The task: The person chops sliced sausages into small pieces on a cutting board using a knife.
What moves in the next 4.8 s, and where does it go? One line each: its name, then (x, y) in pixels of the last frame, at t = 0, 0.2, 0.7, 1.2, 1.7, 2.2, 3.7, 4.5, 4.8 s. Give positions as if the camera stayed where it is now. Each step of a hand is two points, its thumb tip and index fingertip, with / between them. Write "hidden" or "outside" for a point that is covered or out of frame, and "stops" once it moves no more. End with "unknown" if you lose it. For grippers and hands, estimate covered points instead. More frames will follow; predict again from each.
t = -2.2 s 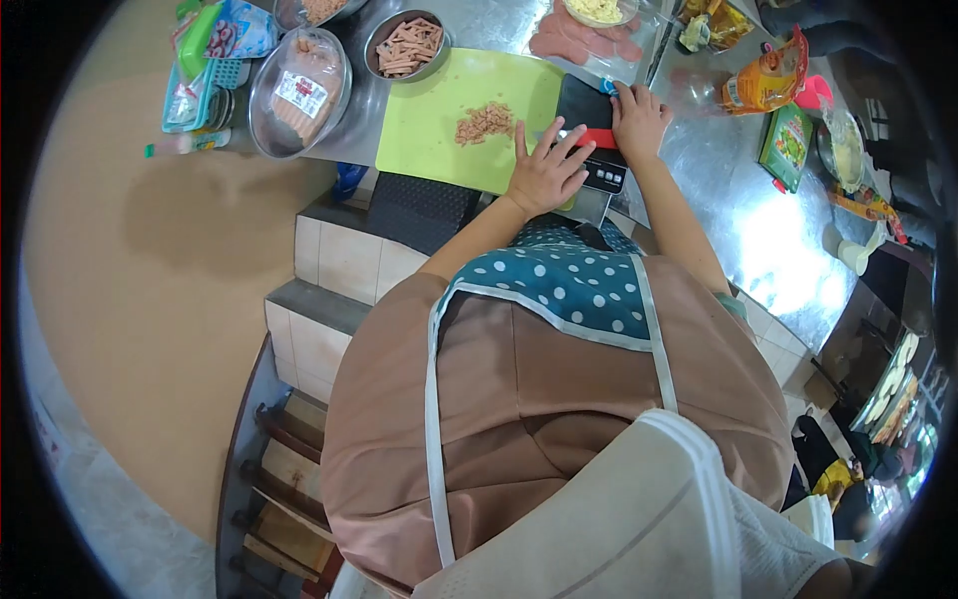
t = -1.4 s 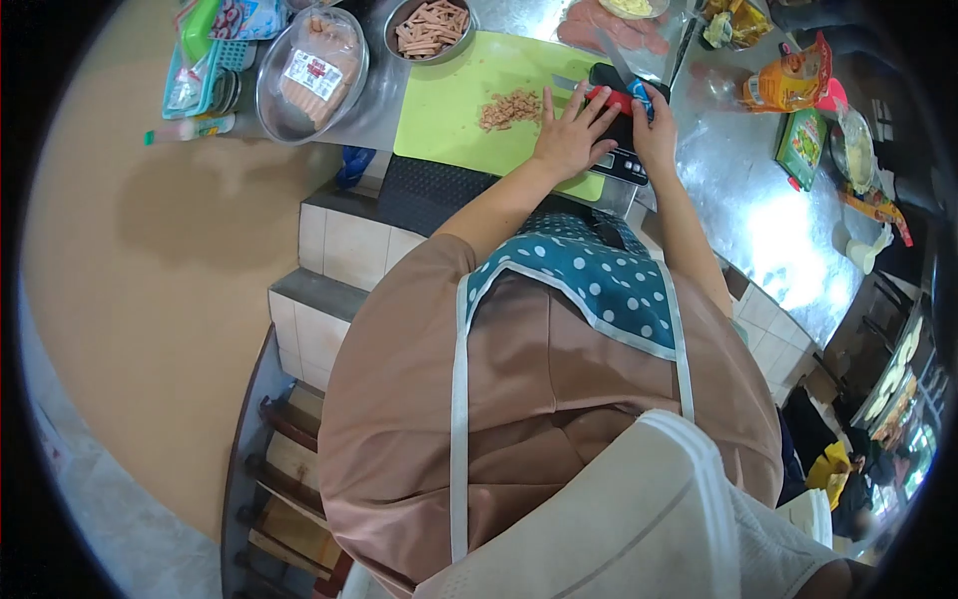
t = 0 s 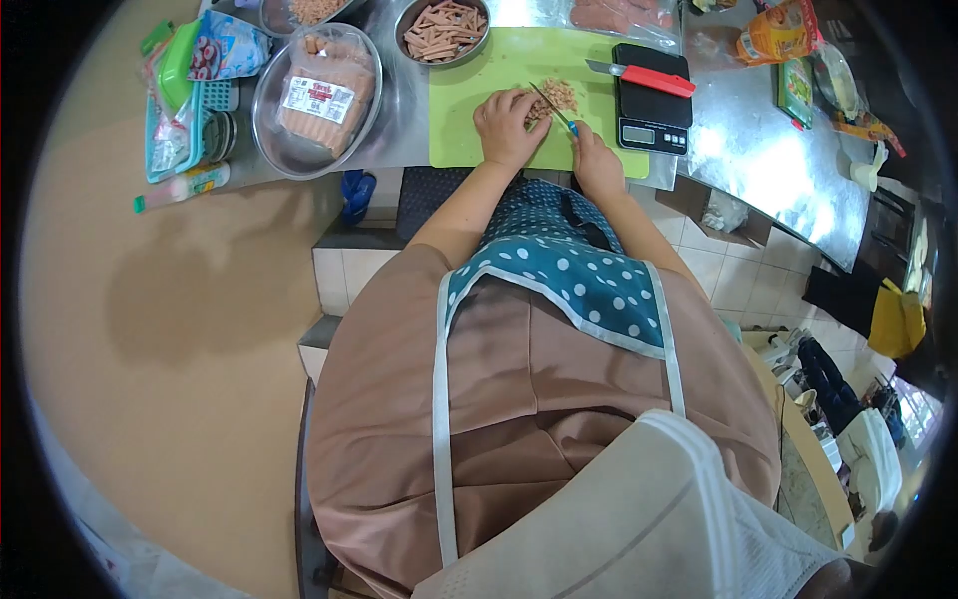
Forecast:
blue-handled knife: (563, 118) (563, 119) (559, 120) (587, 151) (556, 125) (569, 133) (560, 124) (582, 137) (580, 128)
left hand: (549, 122)/(538, 98) (550, 121)/(538, 98) (547, 117)/(533, 99) (547, 118)/(527, 96) (540, 121)/(519, 100) (538, 122)/(524, 108) (539, 115)/(530, 108) (509, 107)/(509, 98) (483, 111)/(484, 105)
right hand: (573, 142)/(577, 125) (572, 142)/(576, 126) (574, 146)/(575, 134) (596, 174)/(599, 160) (566, 146)/(570, 134) (578, 156)/(582, 142) (574, 147)/(575, 131) (593, 160)/(595, 145) (589, 148)/(592, 135)

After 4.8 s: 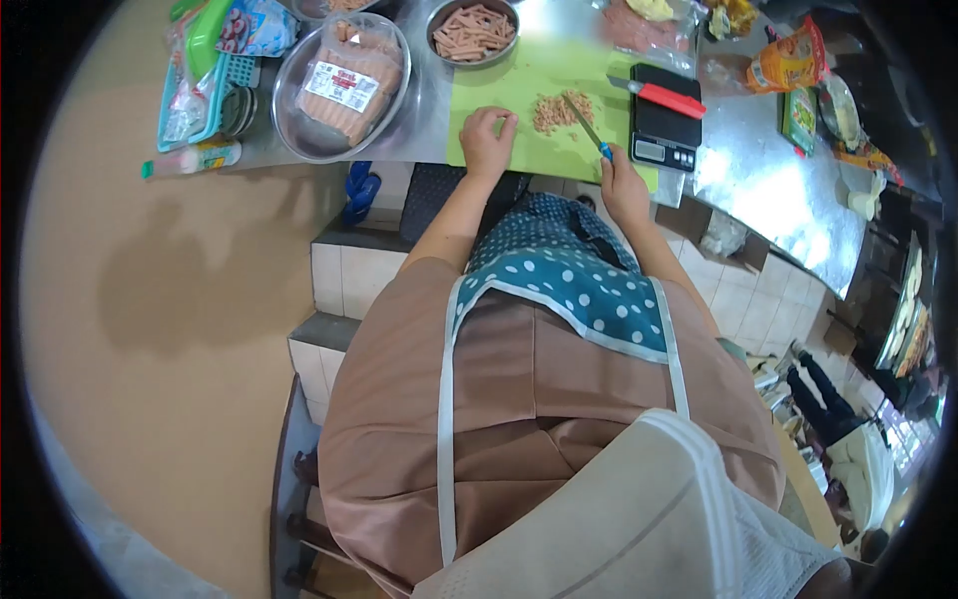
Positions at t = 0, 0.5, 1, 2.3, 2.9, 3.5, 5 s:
blue-handled knife: (596, 139) (636, 156) (681, 170) (726, 196) (703, 261) hidden hidden
black plastic stool: (436, 198) (436, 198) (456, 204) (476, 214) hidden hidden hidden
left hand: (504, 115)/(505, 109) (466, 153)/(455, 135) (493, 251)/(471, 236) (495, 242)/(481, 227) (493, 100)/(491, 90) (452, 98)/(463, 86) (481, 98)/(488, 78)
right hand: (604, 159)/(607, 147) (645, 171)/(645, 155) (684, 192)/(684, 177) (721, 216)/(722, 202) (694, 263)/(692, 268) (619, 207)/(613, 209) (665, 218)/(660, 216)

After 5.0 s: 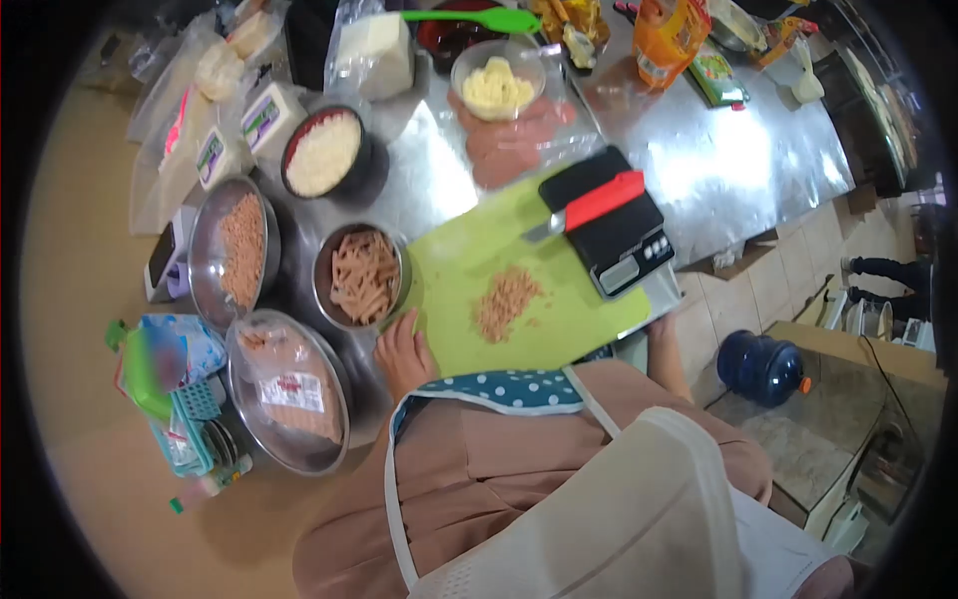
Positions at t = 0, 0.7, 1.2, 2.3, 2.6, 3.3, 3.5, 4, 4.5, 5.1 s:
blue-handled knife: hidden (543, 341) (553, 283) (541, 268) stops
red-handled knife: (588, 207) (588, 207) (588, 207) (571, 197) (572, 255) (524, 353) (527, 346) (524, 350) (516, 354) (498, 353)
handful of sausage strips: hidden hidden hidden (384, 251) (360, 247) (466, 335) (462, 340) (466, 331) stops
left hand: (418, 334)/(410, 310) (407, 348)/(399, 332) (344, 315)/(339, 298) (378, 266)/(384, 241) (355, 253)/(354, 235) (456, 345)/(458, 326) (469, 366)/(466, 344) (472, 351)/(460, 329) (472, 350)/(467, 336) (475, 344)/(471, 339)
right hand: (668, 285)/(663, 287) (560, 365)/(554, 344) (573, 322)/(561, 289) (601, 215)/(582, 187) (597, 280)/(583, 246) (547, 379)/(540, 349) (552, 368)/(544, 337) (545, 376)/(543, 345) (538, 381)/(535, 352) (522, 384)/(511, 352)

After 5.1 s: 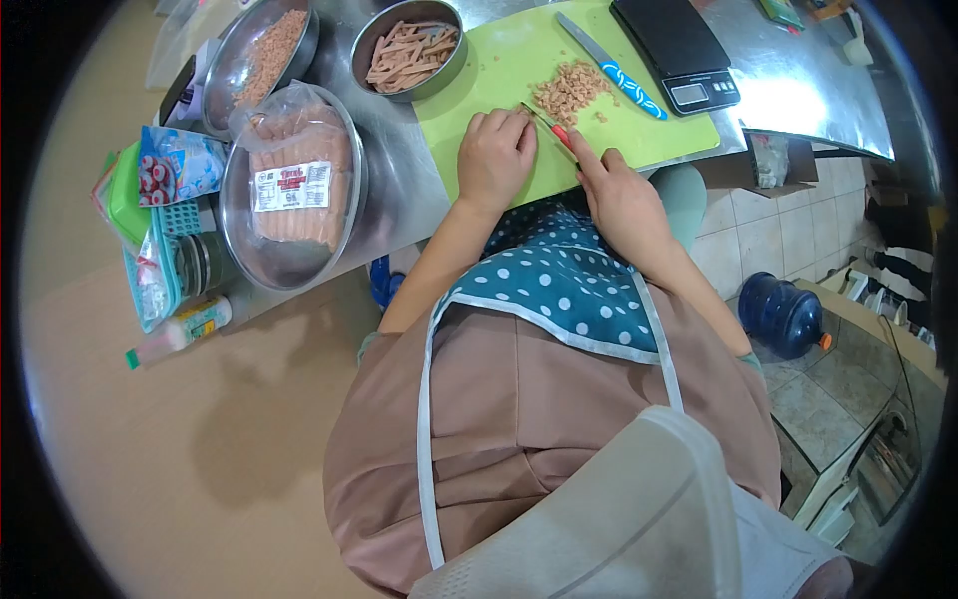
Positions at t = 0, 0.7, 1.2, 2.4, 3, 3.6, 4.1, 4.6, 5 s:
red-handled knife: (561, 135) (579, 143) (574, 136) (574, 150) (557, 135) (555, 139) (556, 144) stops
left hand: (531, 130)/(528, 122) (529, 127)/(527, 123) (529, 129)/(527, 125) (523, 134)/(519, 133) (523, 137)/(521, 133) (520, 137)/(518, 137) (524, 143)/(522, 135) (520, 143)/(518, 141) (521, 143)/(515, 146)
right hand: (585, 179)/(578, 132) (601, 184)/(586, 138) (601, 180)/(585, 133) (599, 191)/(581, 143) (592, 182)/(567, 132) (587, 185)/(561, 137) (584, 190)/(561, 144) stops

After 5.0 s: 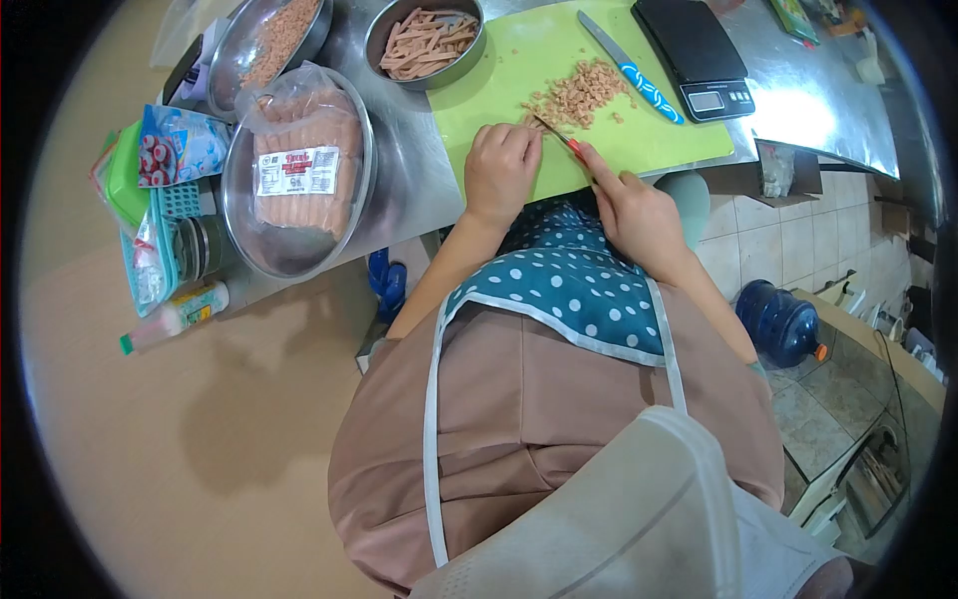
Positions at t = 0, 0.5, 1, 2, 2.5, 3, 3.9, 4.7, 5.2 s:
red-handled knife: (573, 145) (577, 151) (573, 152) (573, 160) (563, 156) (561, 153) (560, 156) (556, 160) (592, 149)
handful of sausage strips: (531, 123) (530, 124) (530, 126) (524, 134) (524, 137) (521, 137) (519, 143) (517, 143) (526, 121)
left hand: (536, 139)/(530, 141) (533, 141)/(530, 140) (536, 144)/(534, 138) (532, 148)/(528, 148) (528, 151)/(524, 150) (524, 151)/(520, 150) (522, 156)/(518, 155) (523, 160)/(519, 157) (530, 136)/(522, 137)
right hand: (600, 194)/(580, 147) (605, 198)/(585, 151) (600, 198)/(580, 149) (599, 205)/(580, 157) (590, 200)/(569, 154) (590, 198)/(569, 151) (593, 199)/(570, 151) (587, 203)/(565, 159) (613, 191)/(601, 145)

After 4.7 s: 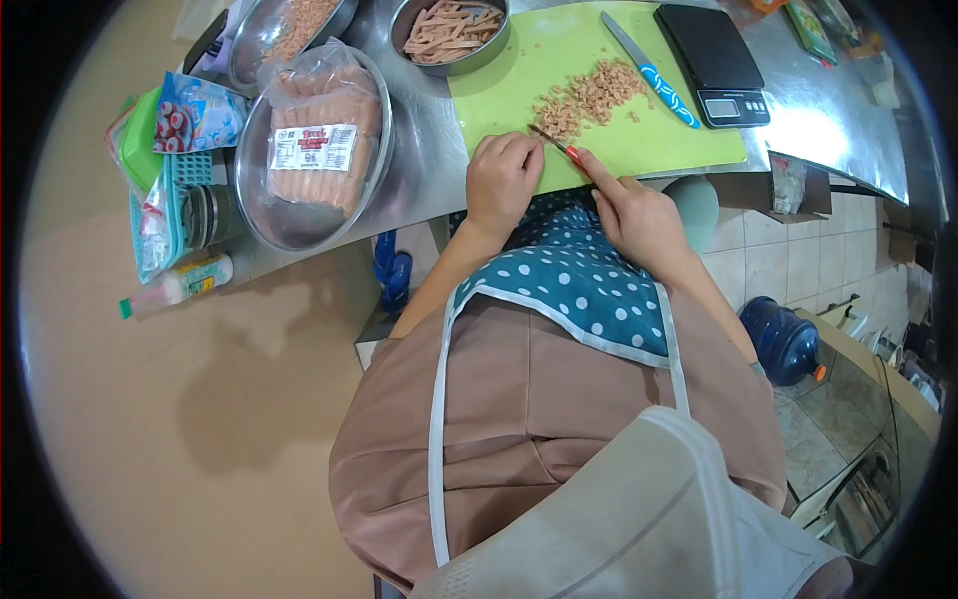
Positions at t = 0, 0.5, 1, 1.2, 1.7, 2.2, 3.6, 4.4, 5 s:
red-handled knife: (572, 153) (608, 144) (587, 144) (602, 147) (572, 133) (589, 144) (589, 158) (589, 165) (584, 157)
handful of sausage strips: (534, 133) (544, 113) (540, 113) (543, 115) (540, 117) (533, 128) stops
left hand: (539, 150)/(536, 148) (547, 128)/(540, 129) (547, 131)/(542, 128) (547, 130)/(541, 129) (547, 132)/(543, 129) (539, 142)/(524, 130) (533, 147)/(528, 141) (536, 137)/(520, 141) (530, 142)/(515, 147)
right hand: (600, 197)/(581, 152) (627, 188)/(618, 141) (612, 189)/(596, 142) (627, 195)/(613, 146) (602, 177)/(581, 131) (615, 189)/(603, 139) (615, 204)/(601, 156) stops

